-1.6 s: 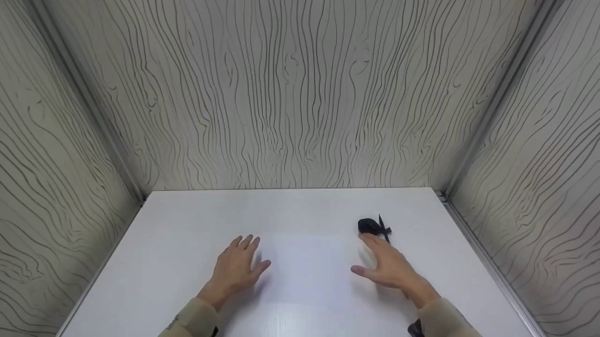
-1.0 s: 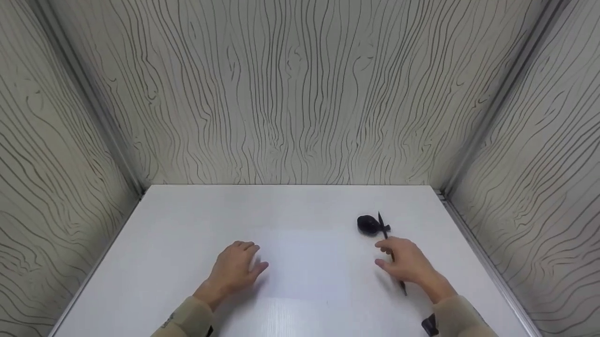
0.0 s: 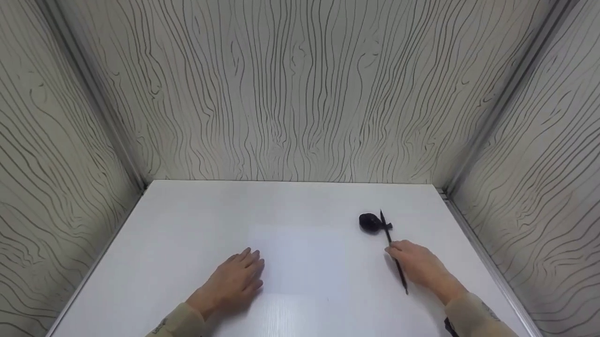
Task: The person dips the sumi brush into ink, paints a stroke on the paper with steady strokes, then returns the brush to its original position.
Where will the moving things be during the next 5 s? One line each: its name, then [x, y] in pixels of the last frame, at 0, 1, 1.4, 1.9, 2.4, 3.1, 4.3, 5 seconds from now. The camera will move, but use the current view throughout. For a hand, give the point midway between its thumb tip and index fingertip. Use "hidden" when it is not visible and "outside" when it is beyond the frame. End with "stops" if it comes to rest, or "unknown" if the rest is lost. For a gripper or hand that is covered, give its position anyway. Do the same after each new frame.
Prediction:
black sumi brush: [394, 252] [391, 250] [389, 248] [386, 238] [386, 218] [401, 198] [402, 204] [388, 201]
left hand: [271, 277] [274, 292] [274, 294] [273, 296] [274, 299] stops
right hand: [401, 260] [400, 266] [398, 265] [393, 251] [392, 227] [410, 201] [409, 210] [396, 206]

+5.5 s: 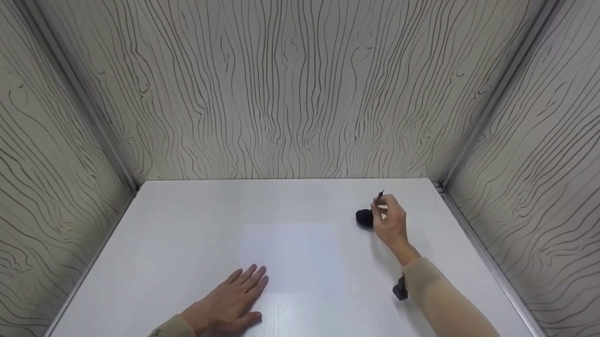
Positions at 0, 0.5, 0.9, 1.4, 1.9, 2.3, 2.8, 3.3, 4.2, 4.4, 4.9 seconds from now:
black sumi brush: [377, 202] [389, 201] [403, 198] [408, 203] [417, 201] [423, 197] [410, 199] [423, 196] [422, 204] [426, 203] [414, 200]
right hand: [381, 211] [392, 208] [414, 202] [419, 208] [430, 204] [435, 200] [424, 200] [436, 199] [432, 208] [436, 206] [425, 203]

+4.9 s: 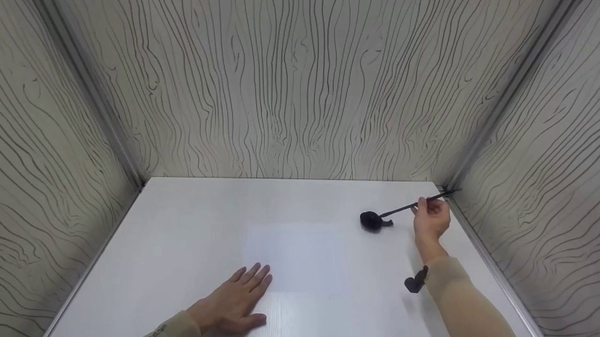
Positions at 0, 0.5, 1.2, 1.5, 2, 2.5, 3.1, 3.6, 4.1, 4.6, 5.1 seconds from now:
black sumi brush: [419, 203] [433, 198] [403, 193] [391, 194] [366, 199] [338, 210] [318, 217] [303, 220] [298, 223] [299, 226] [301, 227]
right hand: [430, 207] [443, 203] [415, 196] [402, 198] [376, 201] [346, 212] [326, 219] [310, 224] [304, 226] [304, 229] [307, 232]

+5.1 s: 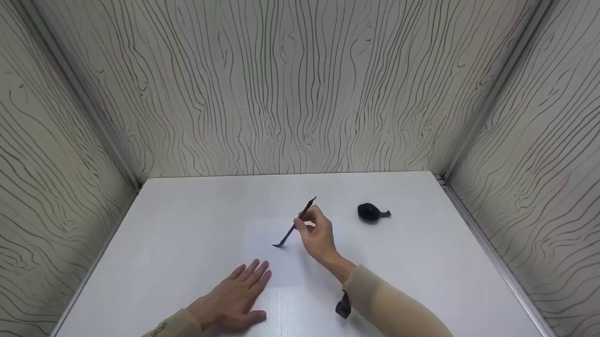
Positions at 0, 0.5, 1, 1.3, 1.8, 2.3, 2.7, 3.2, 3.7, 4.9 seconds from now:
black sumi brush: [297, 222] [304, 221] [311, 220] [316, 218] [323, 217] [328, 217] [331, 218] [332, 219] [335, 216] [369, 198]
right hand: [304, 226] [310, 224] [316, 223] [322, 222] [329, 221] [333, 221] [335, 222] [338, 223] [341, 220] [376, 206]

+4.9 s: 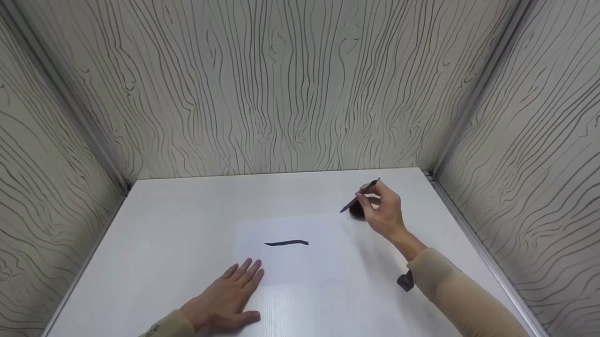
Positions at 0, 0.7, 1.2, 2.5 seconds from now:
black sumi brush: [360, 195] [369, 207] [373, 213] [377, 229]
right hand: [366, 202] [373, 217] [380, 226] [383, 241]

